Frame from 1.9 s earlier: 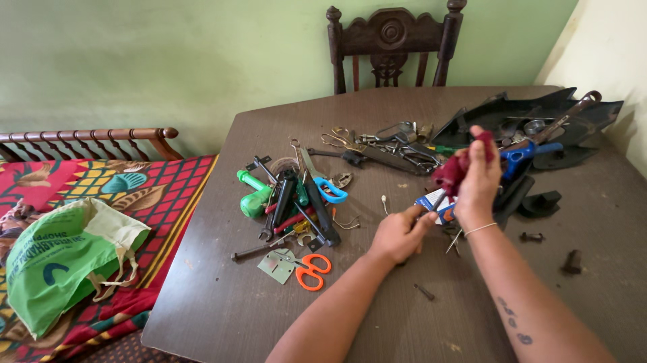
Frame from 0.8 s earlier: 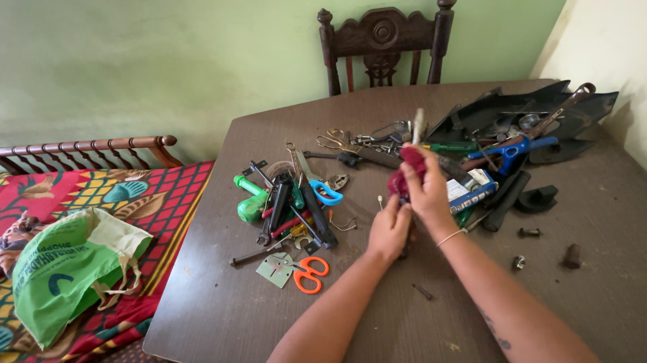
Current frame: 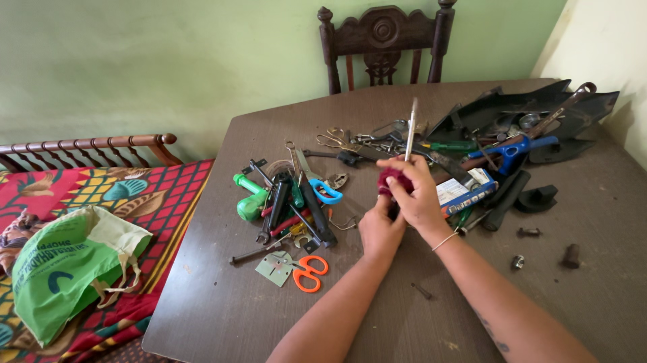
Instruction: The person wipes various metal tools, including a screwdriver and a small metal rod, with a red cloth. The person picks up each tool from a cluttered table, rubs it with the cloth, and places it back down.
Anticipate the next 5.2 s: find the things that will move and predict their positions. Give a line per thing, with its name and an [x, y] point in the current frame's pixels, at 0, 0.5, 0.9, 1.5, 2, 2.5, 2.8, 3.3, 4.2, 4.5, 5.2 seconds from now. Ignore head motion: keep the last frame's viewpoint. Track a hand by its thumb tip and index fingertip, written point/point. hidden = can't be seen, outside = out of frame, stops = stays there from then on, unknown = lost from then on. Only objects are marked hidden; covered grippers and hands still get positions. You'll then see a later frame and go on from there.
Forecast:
black-handled flathead screwdriver: [403, 171] [416, 182] [407, 180] [393, 170] [408, 173] [409, 172] [398, 172] [405, 167] [410, 159] [385, 159] [390, 164]
red cloth: [394, 183] [413, 176] [405, 176] [384, 179] [401, 176] [398, 188] [391, 183] [396, 181] [401, 170] [385, 173] [394, 181]
left hand: [407, 207]/[393, 201] [416, 203]/[420, 201] [405, 200]/[412, 204] [396, 197]/[395, 185] [393, 192]/[405, 201] [391, 194]/[411, 213] [385, 194]/[403, 209] [399, 200]/[406, 201] [400, 195]/[405, 197] [380, 190]/[390, 189] [378, 190]/[396, 193]
right hand: [391, 180]/[382, 163] [428, 155]/[423, 141] [408, 165]/[406, 144] [382, 183]/[376, 178] [402, 167]/[424, 136] [407, 165]/[399, 159] [390, 180]/[385, 158] [395, 172]/[394, 157] [396, 169]/[407, 144] [376, 185]/[384, 156] [382, 188]/[382, 165]

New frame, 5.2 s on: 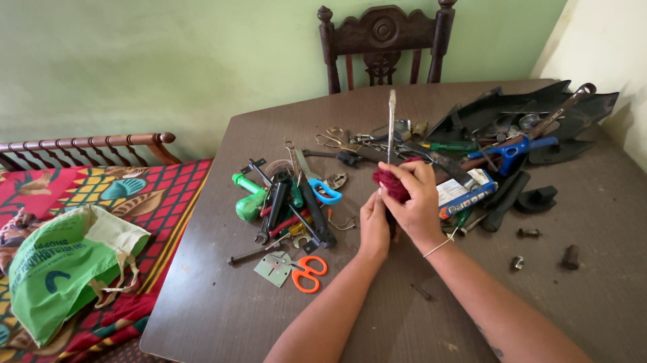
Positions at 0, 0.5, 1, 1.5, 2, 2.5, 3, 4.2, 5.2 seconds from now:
black-handled flathead screwdriver: [390, 164] [371, 166] [387, 157] [393, 160] [378, 157] [362, 160] [381, 155] [412, 166] [409, 179]
red cloth: [394, 182] [378, 193] [395, 186] [403, 185] [383, 188] [371, 198] [391, 183] [418, 176] [419, 181]
left hand: [378, 191]/[396, 193] [367, 193]/[380, 187] [375, 187]/[391, 194] [382, 188]/[397, 197] [368, 189]/[383, 186] [350, 186]/[368, 179] [371, 185]/[387, 179] [397, 193]/[399, 186] [405, 197]/[403, 195]
right hand: [383, 189]/[383, 165] [370, 201]/[367, 184] [392, 175]/[394, 161] [401, 168]/[399, 163] [373, 192]/[376, 170] [370, 215]/[357, 182] [381, 186]/[387, 160] [408, 167]/[410, 155] [407, 164]/[408, 171]

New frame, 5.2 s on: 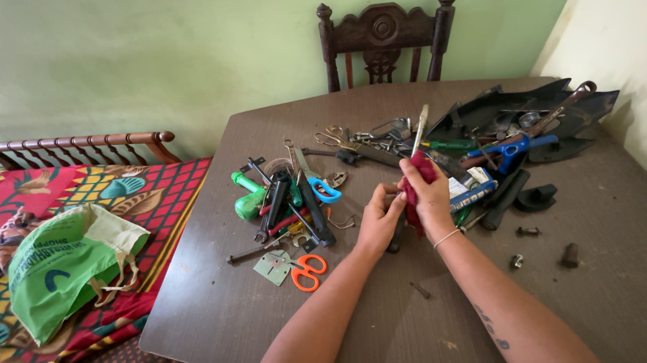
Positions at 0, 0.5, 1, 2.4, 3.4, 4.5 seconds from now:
black-handled flathead screwdriver: [407, 177] [396, 169] [400, 172] [415, 193] [406, 210] [423, 214]
red cloth: [418, 179] [404, 176] [410, 170] [438, 166] [422, 169] [454, 174]
left hand: [404, 196]/[402, 194] [388, 191]/[396, 185] [398, 193]/[398, 178] [416, 206]/[412, 183] [409, 203]/[401, 193] [425, 217]/[423, 200]
right hand: [405, 163]/[407, 169] [388, 176]/[398, 153] [395, 171]/[413, 138] [425, 150]/[420, 151] [407, 165]/[417, 148] [473, 148]/[451, 157]

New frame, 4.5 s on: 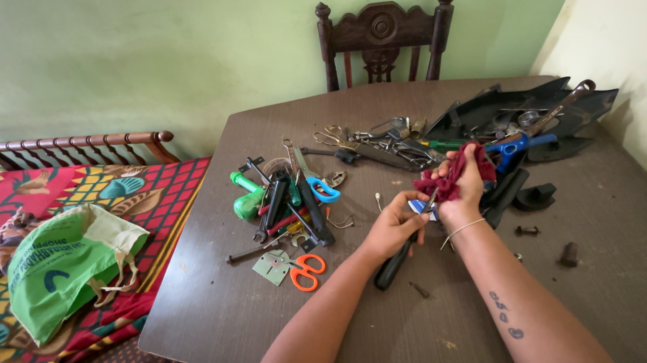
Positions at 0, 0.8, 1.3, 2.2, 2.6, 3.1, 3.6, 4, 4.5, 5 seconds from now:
black-handled flathead screwdriver: [425, 213] [409, 212] [417, 206] [412, 175] [403, 170] [397, 169] [392, 163] [385, 162] [402, 167] [417, 159]
red cloth: [455, 173] [434, 171] [446, 171] [424, 164] [408, 169] [413, 171] [407, 170] [399, 172] [414, 170] [428, 169]
left hand: [426, 216]/[425, 199] [415, 204]/[409, 189] [424, 211]/[419, 190] [403, 200]/[409, 203] [397, 200]/[399, 197] [387, 190]/[402, 200] [390, 189]/[395, 191] [385, 186]/[388, 181] [399, 193]/[401, 181] [402, 191]/[405, 206]
right hand: [474, 148]/[452, 156] [425, 154]/[417, 151] [445, 150]/[434, 151] [406, 162]/[411, 148] [394, 178]/[400, 152] [404, 183]/[394, 146] [397, 175]/[395, 158] [384, 177]/[386, 155] [398, 165]/[395, 155] [417, 156]/[413, 152]

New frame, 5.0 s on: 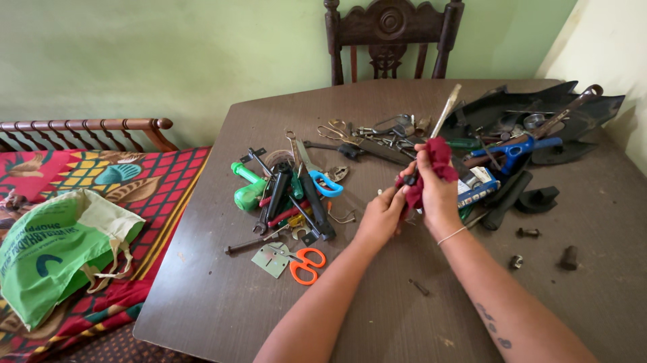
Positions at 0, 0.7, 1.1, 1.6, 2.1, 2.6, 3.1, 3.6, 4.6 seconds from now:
black-handled flathead screwdriver: [422, 156] [416, 152] [398, 152] [407, 150] [409, 151] [410, 158] [438, 152] [421, 148] [432, 158]
red cloth: [433, 167] [428, 165] [413, 165] [423, 161] [425, 160] [427, 163] [448, 167] [428, 171] [423, 173]
left hand: [405, 188]/[407, 204] [399, 184]/[411, 208] [391, 189]/[389, 183] [404, 195]/[399, 180] [406, 197]/[392, 170] [386, 179]/[394, 184] [409, 190]/[410, 178] [407, 188]/[399, 180] [402, 192]/[396, 204]
right hand: [423, 153]/[418, 149] [409, 161]/[407, 147] [387, 174]/[392, 145] [404, 164]/[413, 141] [400, 160]/[400, 154] [403, 165]/[407, 149] [424, 156]/[421, 168] [438, 156]/[421, 140] [416, 159]/[419, 149]

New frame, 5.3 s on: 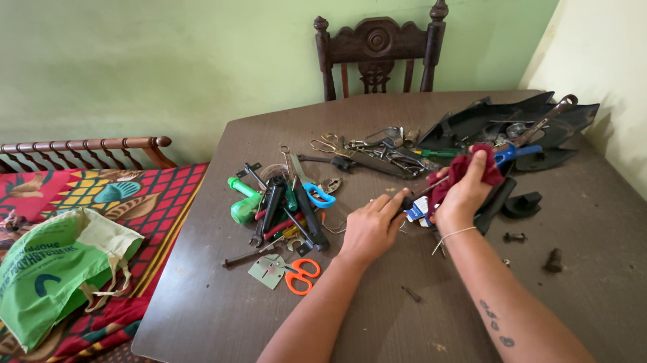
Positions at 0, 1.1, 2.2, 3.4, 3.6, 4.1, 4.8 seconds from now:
black-handled flathead screwdriver: [433, 186] [405, 178] [408, 195] [351, 158] [319, 146] [288, 184] [301, 197]
red cloth: [465, 174] [419, 174] [411, 171] [449, 165] [431, 170] [411, 176] [451, 165]
left hand: [406, 214]/[406, 189] [395, 207]/[391, 198] [405, 210]/[412, 202] [367, 180]/[351, 157] [330, 175]/[315, 150] [311, 212]/[290, 179] [310, 203]/[308, 200]
right hand: [483, 153]/[473, 152] [405, 171]/[429, 150] [403, 167]/[412, 149] [464, 149]/[466, 146] [438, 153]/[439, 149] [411, 161]/[411, 159] [459, 145]/[458, 149]

